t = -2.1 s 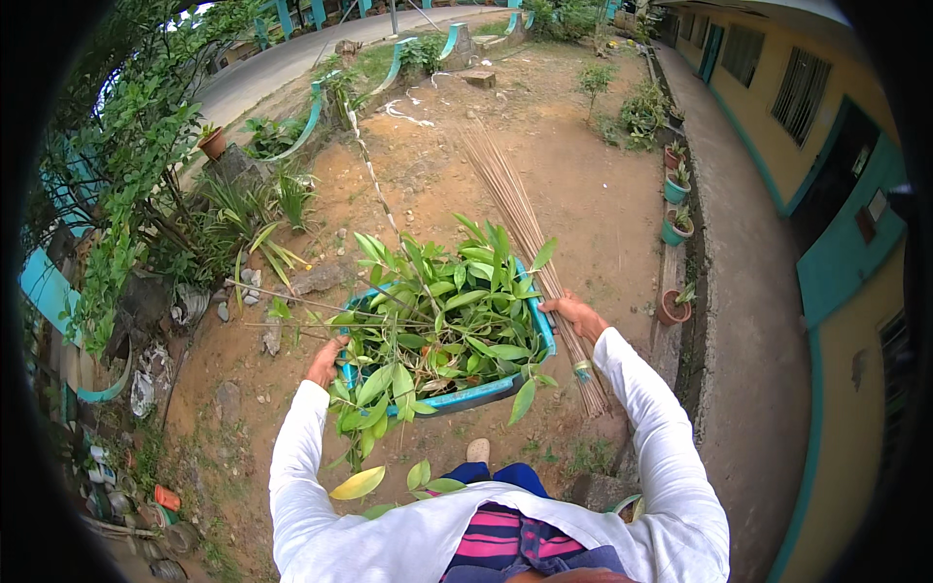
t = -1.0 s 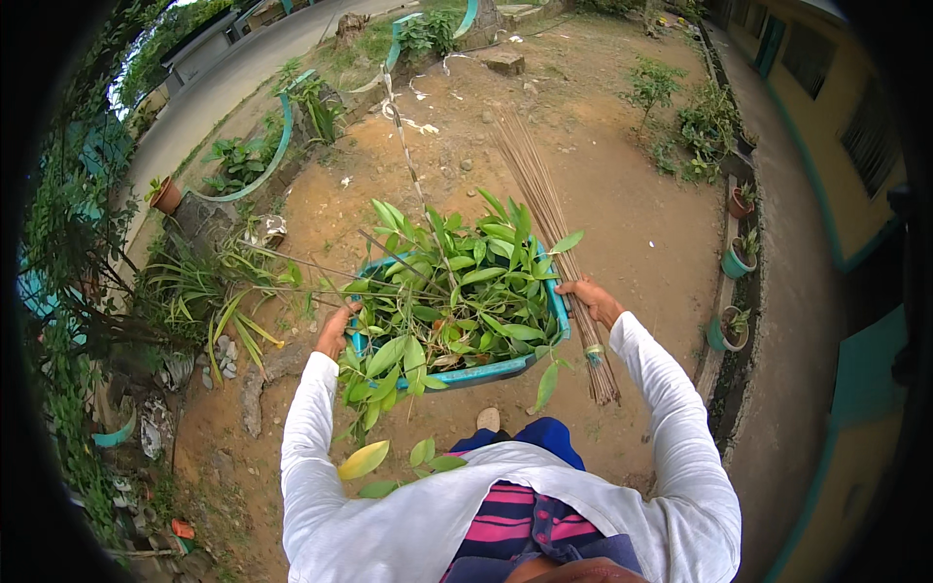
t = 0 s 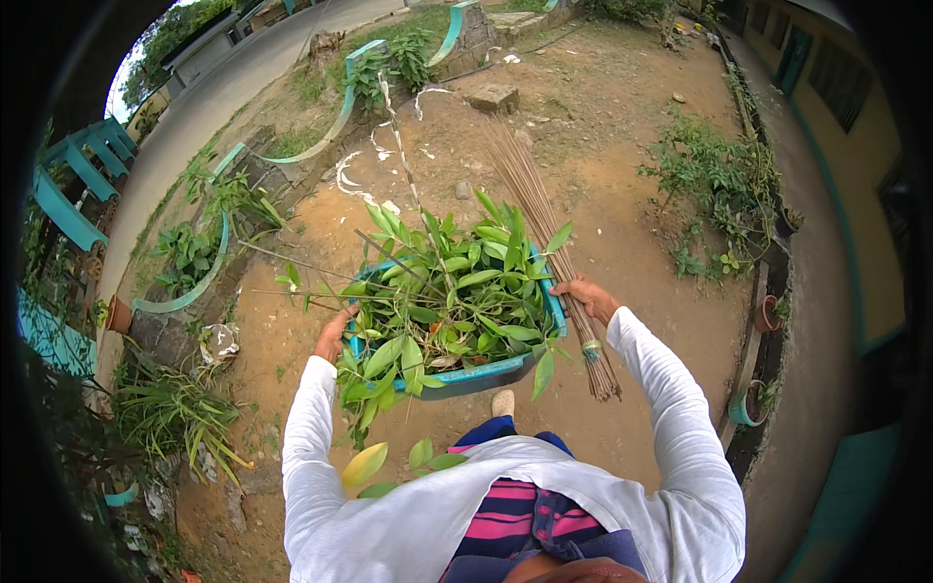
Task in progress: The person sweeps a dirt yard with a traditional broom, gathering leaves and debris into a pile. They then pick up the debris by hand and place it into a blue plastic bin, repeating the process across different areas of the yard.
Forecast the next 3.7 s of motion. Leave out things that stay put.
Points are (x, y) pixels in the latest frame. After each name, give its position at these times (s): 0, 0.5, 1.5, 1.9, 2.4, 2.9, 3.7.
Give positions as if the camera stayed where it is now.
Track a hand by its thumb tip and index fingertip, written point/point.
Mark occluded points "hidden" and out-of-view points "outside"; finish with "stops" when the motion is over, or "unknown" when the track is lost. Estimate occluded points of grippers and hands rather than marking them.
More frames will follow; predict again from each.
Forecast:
blue plastic bin of leafy cuttings: (455, 316) (533, 167) (545, 64) (567, 45) (609, 45) (642, 41) (681, 45)
stick broom: (558, 262) (605, 138) (594, 56) (609, 39) (646, 48) (672, 47) (707, 55)
left hand: (358, 302)/(363, 302) (463, 156)/(458, 167) (486, 59)/(486, 64) (518, 38)/(517, 44) (574, 32)/(570, 38) (613, 28)/(609, 31) (661, 31)/(657, 32)
right hand: (556, 286)/(558, 286) (607, 154)/(607, 158) (588, 60)/(588, 64) (605, 41)/(605, 44) (643, 50)/(643, 53) (671, 48)/(671, 52) (703, 54)/(703, 56)

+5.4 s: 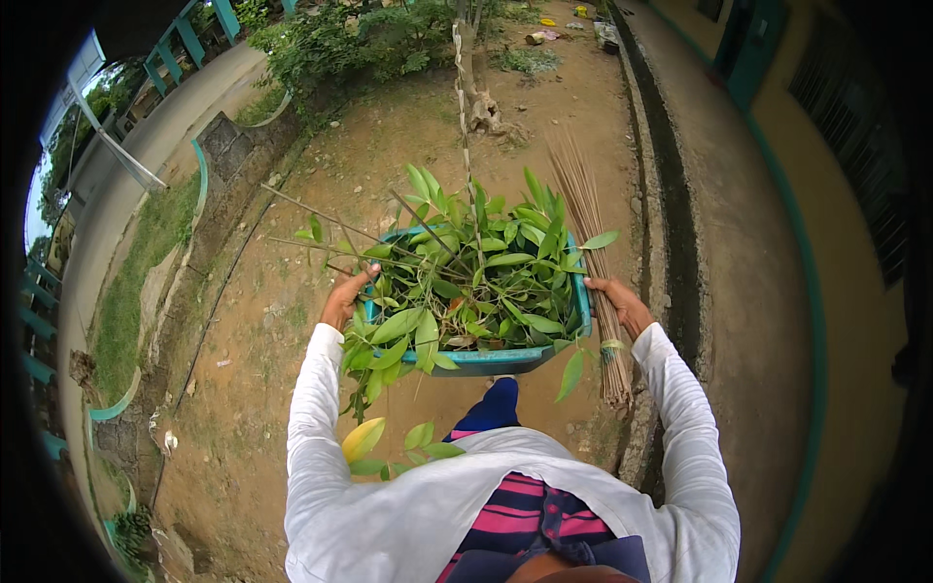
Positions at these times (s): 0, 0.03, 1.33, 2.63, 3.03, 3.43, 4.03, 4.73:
blue plastic bin of leafy cuttings: (477, 294) (473, 285) (545, 128) (558, 81) (553, 88) (553, 99) (557, 111) (546, 108)
stick broom: (598, 273) (592, 262) (616, 86) (596, 41) (579, 43) (568, 52) (568, 61) (565, 8)
left hand: (374, 268)/(365, 265) (374, 256)/(366, 255) (508, 74)/(490, 86) (539, 43)/(525, 54) (544, 51)/(535, 65) (544, 67)/(534, 81) (545, 89)/(542, 98) (583, 11)/(577, 8)
right hand: (587, 280)/(583, 285) (582, 270)/(580, 276) (613, 87)/(611, 92) (596, 44)/(595, 47) (582, 47)/(581, 49) (573, 58)/(571, 58) (574, 65)/(572, 64) (567, 15)/(566, 16)

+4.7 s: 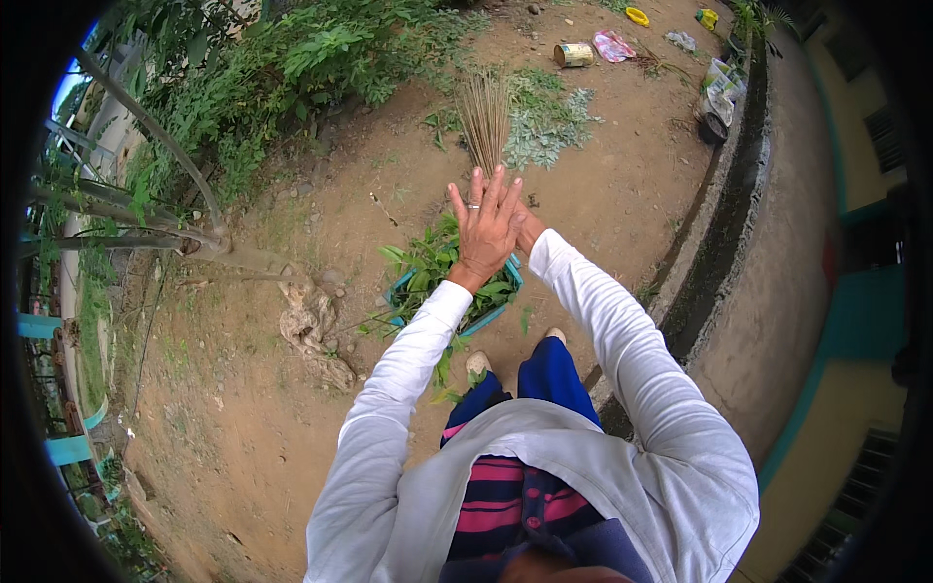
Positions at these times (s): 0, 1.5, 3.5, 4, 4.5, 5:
stick broom: (485, 146) (690, 161) (701, 71) (686, 46) (696, 19) (679, 32)
left hand: (520, 219)/(512, 185) (599, 98)/(594, 92) (623, 51)/(617, 51) (619, 41)/(614, 40) (612, 20)/(608, 20) (604, 24)/(595, 25)
right hand: (474, 190)/(469, 194) (676, 154)/(675, 157) (710, 85)/(708, 86) (699, 58)/(697, 60) (701, 31)/(699, 31) (691, 43)/(690, 45)

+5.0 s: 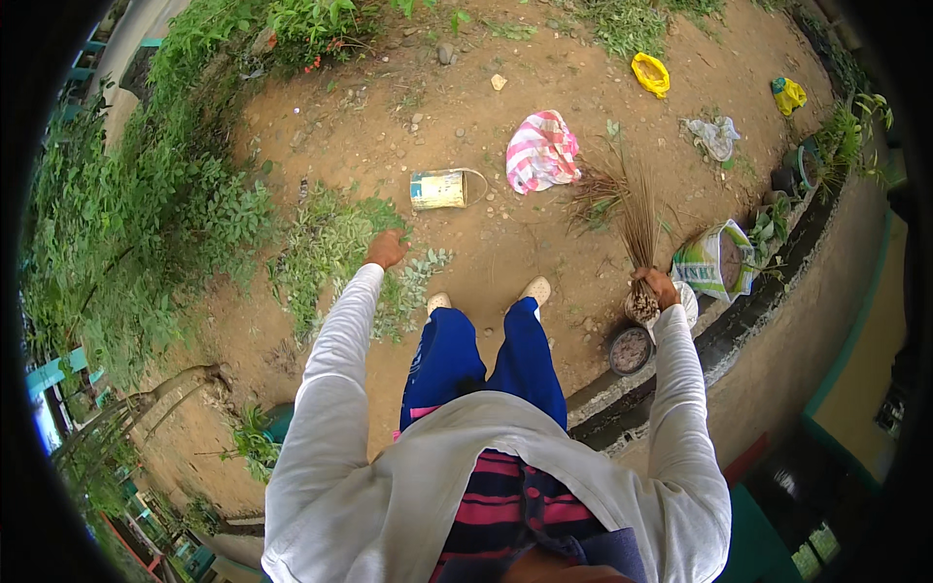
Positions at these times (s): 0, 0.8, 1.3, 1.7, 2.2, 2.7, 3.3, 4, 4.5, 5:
stick broom: (639, 233) (626, 208) (606, 211) (574, 231) (620, 227) (530, 245) (582, 317) (618, 329) (657, 328) (721, 271)
paint can with handle: (437, 189) (437, 189) (432, 194) (397, 183) (364, 287) (357, 329) (378, 307) (419, 295) (471, 281) (587, 272)
pink and white striped plastic bag: (542, 152) (542, 152) (542, 152) (519, 149) (472, 135) (452, 128) stops
plant cutting with long narrow leaves: (601, 197) (601, 197) (601, 197) (601, 197) (526, 177) (567, 185) (397, 208) stops
left hand: (408, 246)/(402, 233) (488, 165)/(475, 167) (434, 187)/(427, 188) (373, 195)/(362, 198) (336, 274)/(338, 270) (324, 336)/(330, 332) (347, 304)/(355, 303) (396, 276)/(396, 276) (454, 268)/(450, 268) (578, 265)/(573, 265)
right hand: (639, 278)/(636, 277) (649, 238)/(636, 237) (616, 260)/(618, 263) (597, 273)/(602, 275) (658, 286)/(648, 257) (556, 286)/(546, 277) (617, 376)/(614, 339) (623, 382)/(622, 363) (652, 336)/(650, 341) (708, 313)/(711, 296)

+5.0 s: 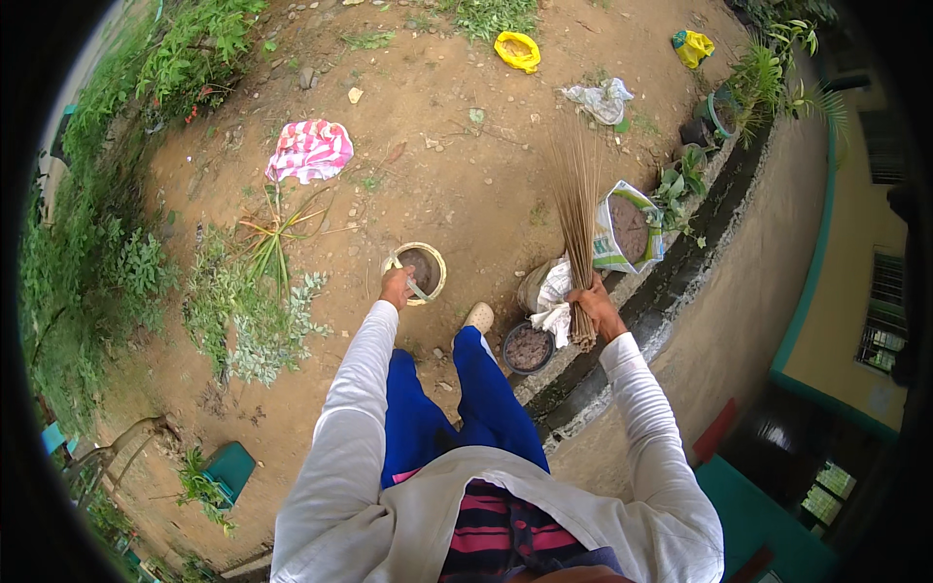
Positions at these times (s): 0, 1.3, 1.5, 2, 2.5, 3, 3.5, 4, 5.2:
stick broom: (579, 240) (544, 176) (527, 150) (446, 73) (386, 82) outside (372, 4) outside outside
paint can with handle: (415, 273) (525, 224) (525, 224) (525, 224) hidden hidden hidden hidden hidden
left hand: (411, 266)/(410, 267) (461, 255)/(458, 250) (368, 238)/(364, 234) (311, 226)/(308, 223) (331, 190)/(327, 191) (290, 147)/(288, 146) (293, 166)/(291, 167) (304, 113)/(300, 112) (307, 116)/(303, 112)
right hand: (567, 294)/(574, 272) (582, 263)/(581, 222) (541, 205)/(543, 184) (508, 101)/(499, 89) (427, 77)/(434, 83) outside (398, 3)/(397, 6) outside outside

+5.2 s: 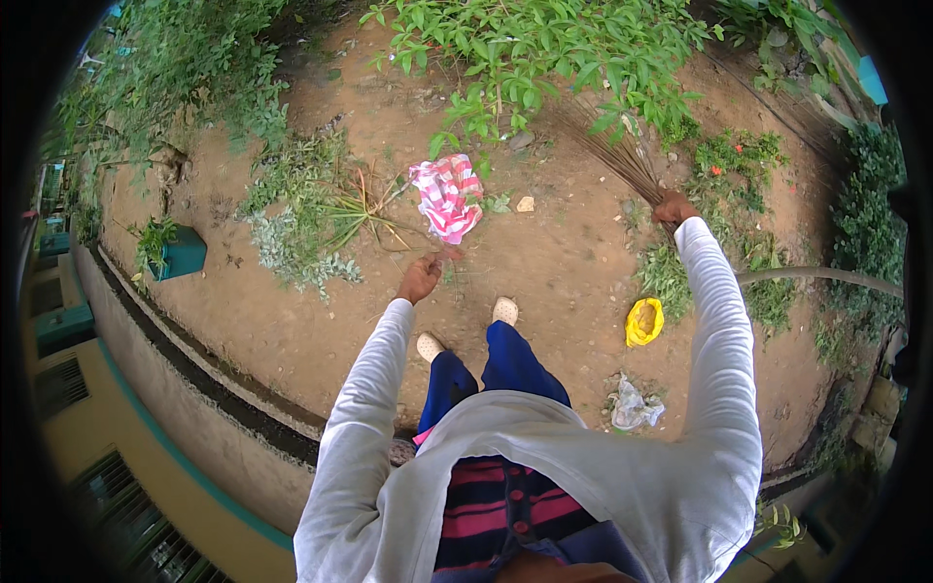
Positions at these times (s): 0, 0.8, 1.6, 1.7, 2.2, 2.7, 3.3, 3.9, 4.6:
stick broom: (630, 166) (644, 201) (622, 185) (627, 194) (623, 152) (604, 162) (598, 163) (598, 171) (635, 215)
left hand: (437, 268)/(441, 256) (457, 248)/(462, 236) (633, 176)/(627, 180) (635, 188)/(631, 189) (569, 150)/(560, 152) (541, 120)/(535, 105) (530, 109)/(523, 106) (507, 97)/(506, 99) (488, 174)/(484, 160)
right hand: (658, 222)/(658, 195) (662, 264)/(667, 230) (624, 243)/(642, 214) (626, 234)/(646, 209) (607, 192)/(613, 187) (599, 206)/(600, 199) (602, 208)/(603, 208) (588, 214)/(593, 205) (646, 270)/(649, 245)

